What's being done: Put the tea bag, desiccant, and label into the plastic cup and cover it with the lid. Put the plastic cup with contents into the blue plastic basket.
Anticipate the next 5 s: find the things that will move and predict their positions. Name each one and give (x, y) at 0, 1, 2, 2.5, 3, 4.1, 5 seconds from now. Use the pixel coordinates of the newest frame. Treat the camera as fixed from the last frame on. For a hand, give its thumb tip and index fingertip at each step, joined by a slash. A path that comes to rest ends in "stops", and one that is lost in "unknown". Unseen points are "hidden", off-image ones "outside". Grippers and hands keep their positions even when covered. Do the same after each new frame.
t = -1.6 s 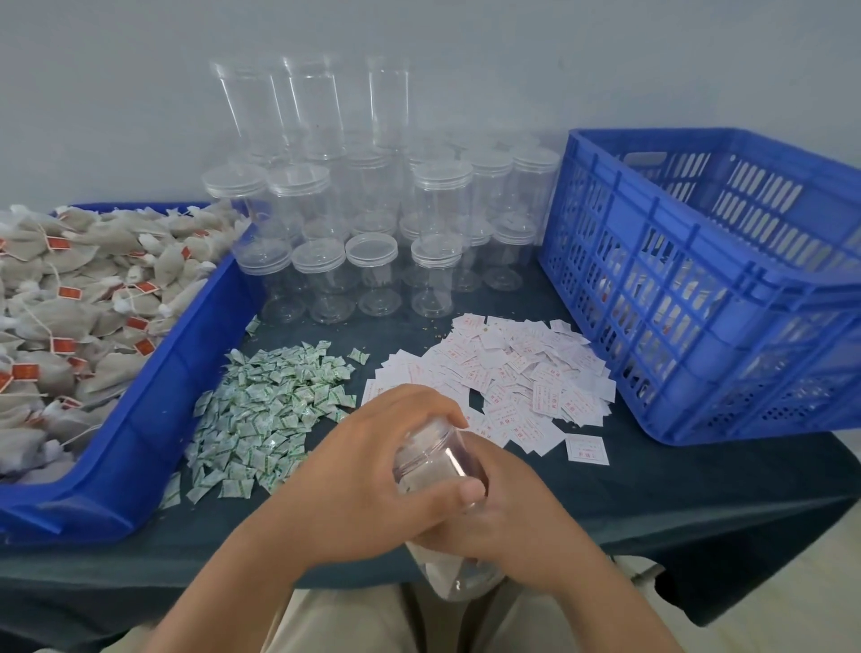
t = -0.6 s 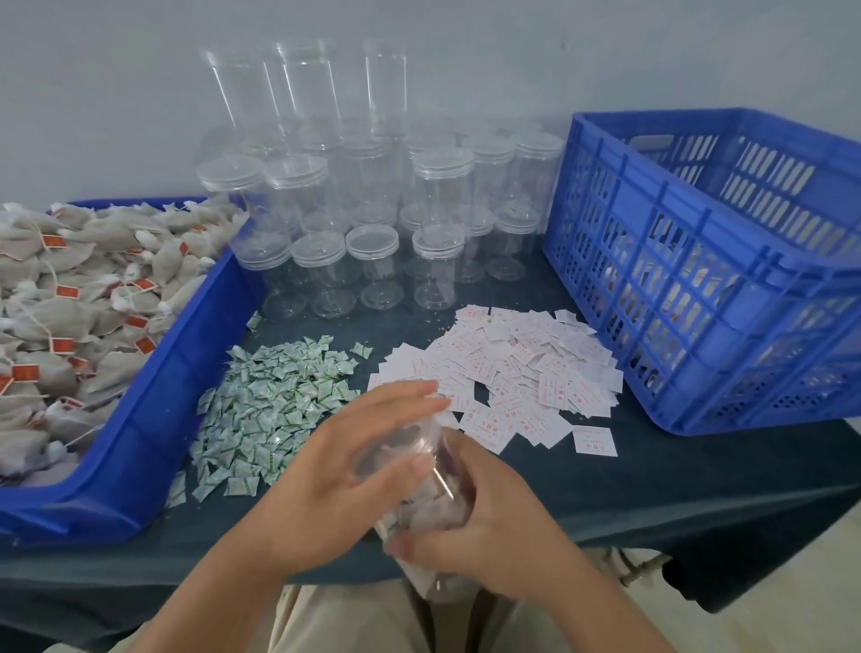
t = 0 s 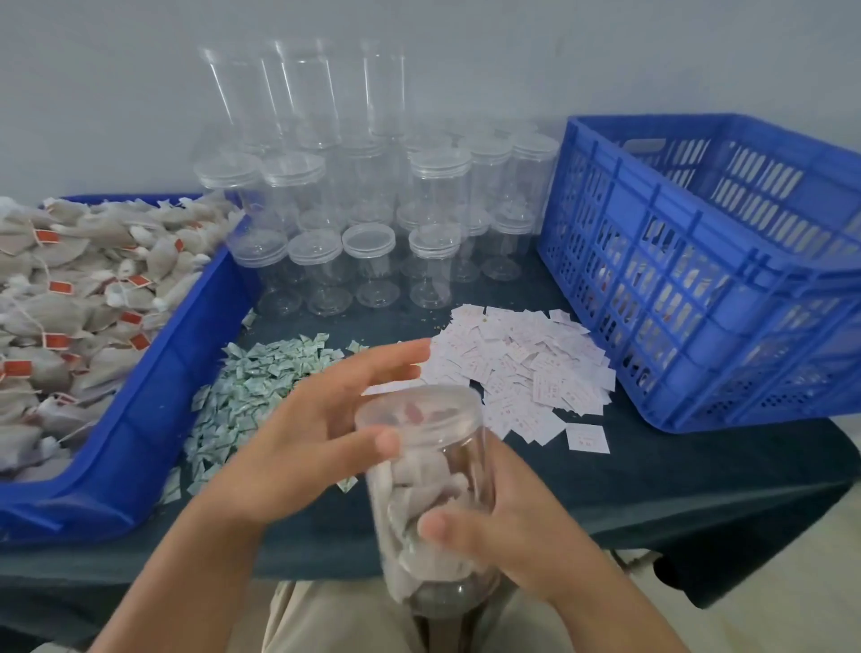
filled clear plastic jar with lid: (430, 498) (528, 441) (723, 208) (699, 220) stops
clear plastic jar: (303, 205) (303, 205) (303, 205) (303, 205) (303, 205) (393, 398) (364, 464)
clear round screw lid: (293, 168) (293, 168) (293, 168) (293, 168) (293, 168) (360, 347) (319, 456)
left hand: (409, 420)/(429, 354) (460, 385)/(484, 354) (785, 294)/(772, 263) (660, 306)/(645, 303) (325, 311)/(319, 311) (416, 386)/(392, 297) (369, 496)/(355, 376)
right hand: (404, 524)/(393, 426) (505, 465)/(485, 334) (708, 246)/(680, 192) (688, 68)/(708, 9) (389, 443)/(428, 463) (326, 454)/(396, 341) (317, 493)/(366, 410)

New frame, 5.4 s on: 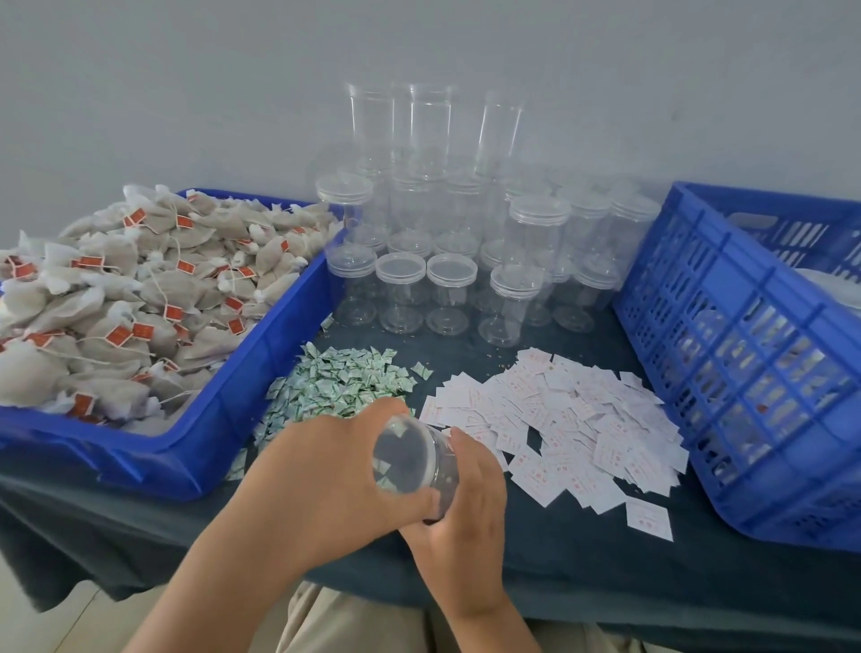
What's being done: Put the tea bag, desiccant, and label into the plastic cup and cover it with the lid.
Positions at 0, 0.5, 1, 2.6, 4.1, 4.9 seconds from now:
clear plastic jar: (433, 474) (416, 486) (469, 457) (448, 461) stops
clear round screw lid: (404, 458) (396, 446) (360, 361) hidden hidden hidden
handful of tea bags: hidden hidden hidden (209, 359) (184, 348) (175, 301)
left hand: (441, 497)/(411, 408) (445, 451)/(406, 383) (395, 358)/(376, 327) (209, 357)/(220, 337) (187, 381)/(159, 367) (175, 274)/(174, 275)
right hand: (421, 484)/(455, 439) (384, 489)/(435, 432) (417, 476)/(497, 422) (398, 503)/(451, 434) (401, 487)/(459, 425) (397, 492)/(453, 430)

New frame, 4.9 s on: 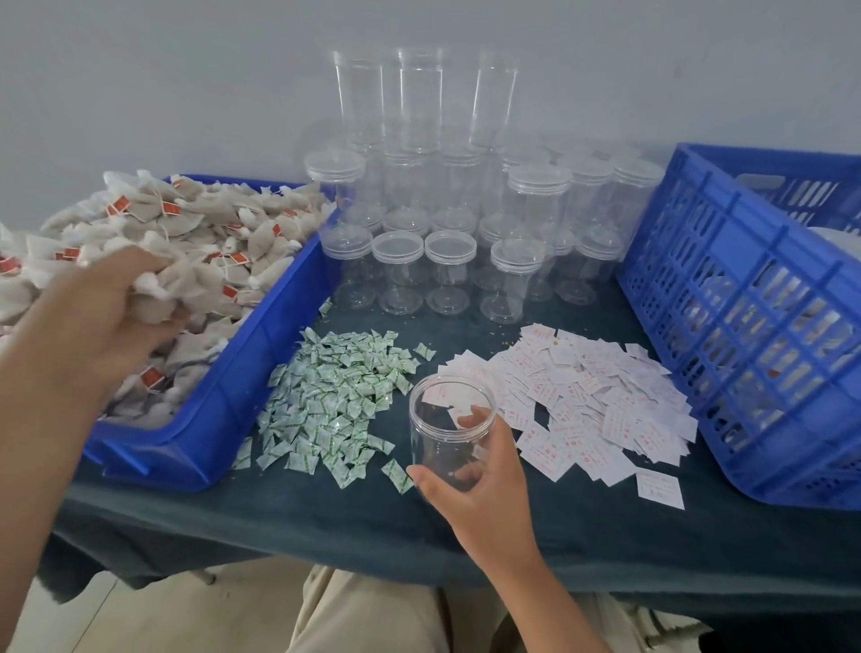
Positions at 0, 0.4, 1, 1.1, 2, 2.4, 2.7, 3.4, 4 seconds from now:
clear plastic jar: (451, 436) (437, 439) (448, 439) (449, 438) (450, 444) (448, 440) (451, 436) (448, 449) (540, 438)
handful of tea bags: (164, 289) (406, 345) (440, 390) (444, 398) (449, 453) (449, 457) (453, 452) (449, 469) (536, 451)
green desiccant packet: hidden hidden hidden hidden hidden hidden (380, 435) (451, 430) (551, 423)
left hand: (161, 262)/(161, 263) (420, 355)/(406, 349) (469, 390)/(448, 373) (459, 395)/(451, 367) (449, 397)/(457, 381) (402, 326)/(403, 315) (391, 435)/(381, 429) (451, 426)/(457, 410) (487, 423)/(476, 423)
right hand: (405, 474)/(459, 409) (398, 479)/(446, 409) (406, 474)/(453, 416) (407, 472)/(456, 414) (405, 475)/(460, 407) (407, 480)/(463, 412) (408, 474)/(462, 408) (403, 480)/(455, 411) (502, 462)/(552, 410)

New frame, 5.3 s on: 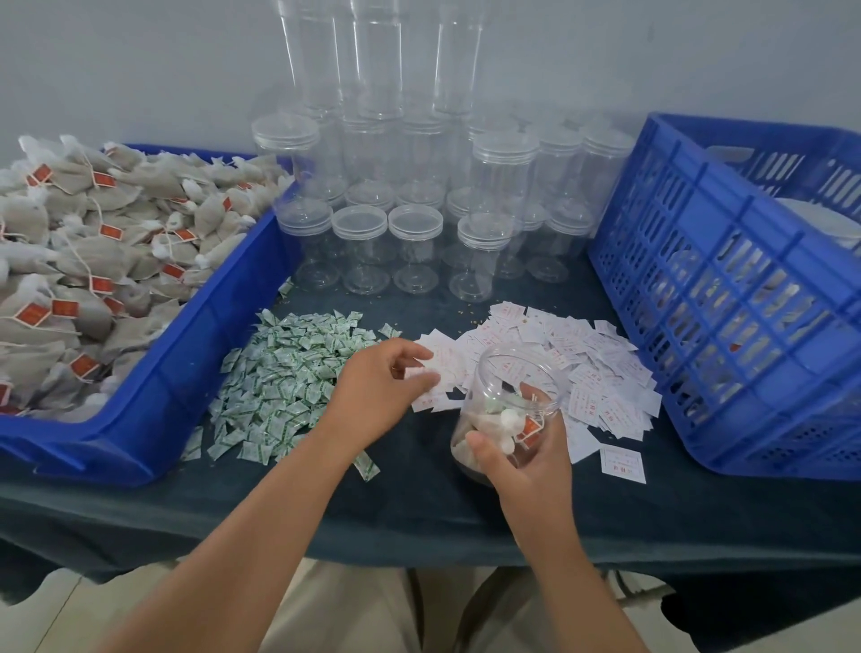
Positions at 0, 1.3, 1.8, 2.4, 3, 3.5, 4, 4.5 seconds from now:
clear plastic jar: (506, 417) (485, 399) (451, 406) (444, 421) (446, 461) (451, 424) (450, 431) (454, 435)
clear round screw lid: hidden hidden (412, 325) (437, 383) (464, 408) (463, 379) (461, 378) (470, 382)
handful of tea bags: (502, 431) (481, 424) (452, 426) (445, 429) (436, 483) (456, 438) (449, 452) (447, 463)
white paper label: (422, 372) (493, 393) (456, 392) hidden hidden hidden hidden hidden
left hand: (436, 374)/(429, 355) (440, 372)/(405, 367) (423, 329)/(418, 327) (471, 449)/(475, 354) (516, 422)/(513, 409) (487, 416)/(458, 321) (502, 417)/(465, 312) (495, 426)/(463, 338)
right hand: (469, 435)/(514, 386) (433, 424)/(496, 376) (407, 435)/(463, 373) (399, 450)/(432, 397) (424, 448)/(449, 386) (421, 438)/(458, 373) (417, 448)/(448, 381) (421, 452)/(447, 388)

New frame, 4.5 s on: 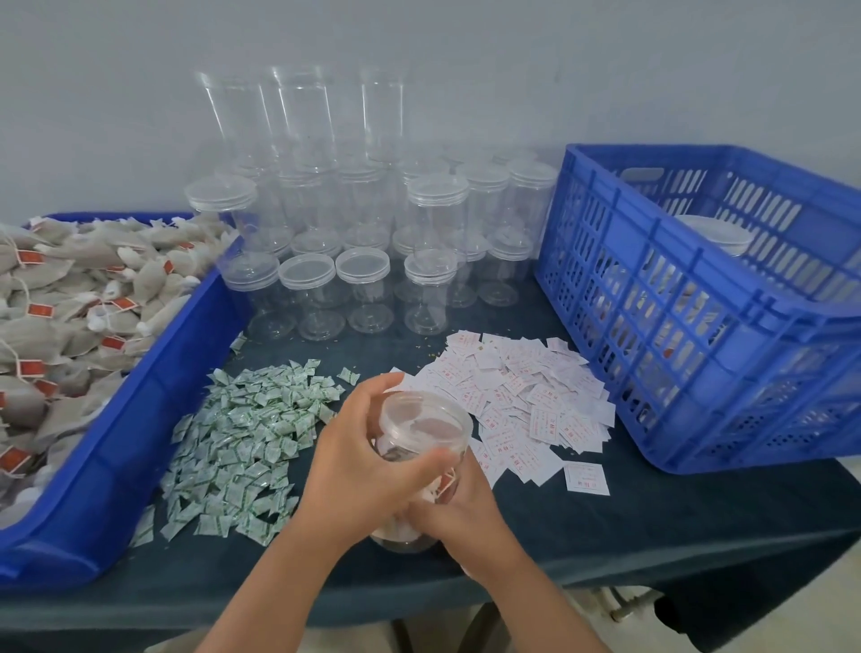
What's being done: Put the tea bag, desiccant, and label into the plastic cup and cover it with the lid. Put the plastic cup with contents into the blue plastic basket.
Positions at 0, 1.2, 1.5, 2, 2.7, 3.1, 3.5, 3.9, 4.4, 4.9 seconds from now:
filled clear plastic jar with lid: (702, 256) (702, 256) (702, 256) (702, 256) (702, 256) (698, 233) (775, 251) (787, 308) hidden hidden
clear plastic jar: (414, 478) (850, 218) outside hidden hidden hidden hidden hidden hidden hidden
clear round screw lid: (425, 421) outside (856, 240) hidden hidden hidden hidden hidden hidden hidden
handful of tea bags: (410, 509) (838, 239) (857, 298) hidden hidden hidden hidden hidden hidden hidden
left hand: (450, 466)/(411, 380) (857, 299)/(816, 311) (818, 324)/(792, 322) (805, 331)/(792, 315) (802, 324)/(815, 293) (741, 353)/(738, 317) (816, 341)/(823, 301) (788, 347)/(822, 308) (663, 379)/(664, 387) (423, 407)/(423, 413)
right hand: (385, 500)/(407, 428) (835, 234)/outside (827, 296)/(853, 229) unknown

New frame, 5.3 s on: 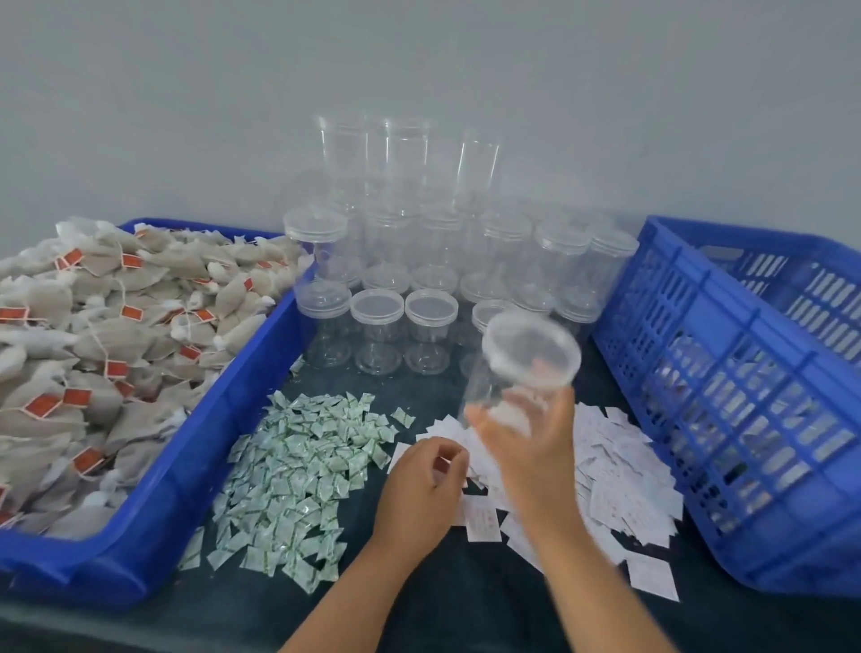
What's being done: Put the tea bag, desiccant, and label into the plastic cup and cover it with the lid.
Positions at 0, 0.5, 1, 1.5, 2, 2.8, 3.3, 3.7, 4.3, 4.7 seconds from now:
clear plastic jar: (515, 384) (477, 481) (468, 518) (461, 509) (442, 542) (440, 531) (496, 482) (445, 486) (417, 500) (412, 501)
clear round screw lid: (530, 350) (481, 446) (485, 493) (456, 491) (428, 499) (416, 509) (414, 502) hidden hidden hidden
left hand: (462, 453)/(464, 462) (406, 425)/(431, 432) (525, 530)/(524, 466) (499, 522)/(453, 432) (471, 511)/(402, 479) (435, 489)/(411, 469) (398, 489)/(397, 463) (405, 487)/(396, 478) (168, 358)/(185, 341) (69, 417)/(67, 373)
right hand: (467, 413)/(526, 365) (430, 514)/(483, 452) (411, 547)/(456, 467) (416, 524)/(432, 479) (389, 572)/(426, 482) (396, 547)/(450, 467) (446, 513)/(502, 458) (393, 526)/(460, 452) (367, 556)/(429, 460) (364, 557)/(421, 463)

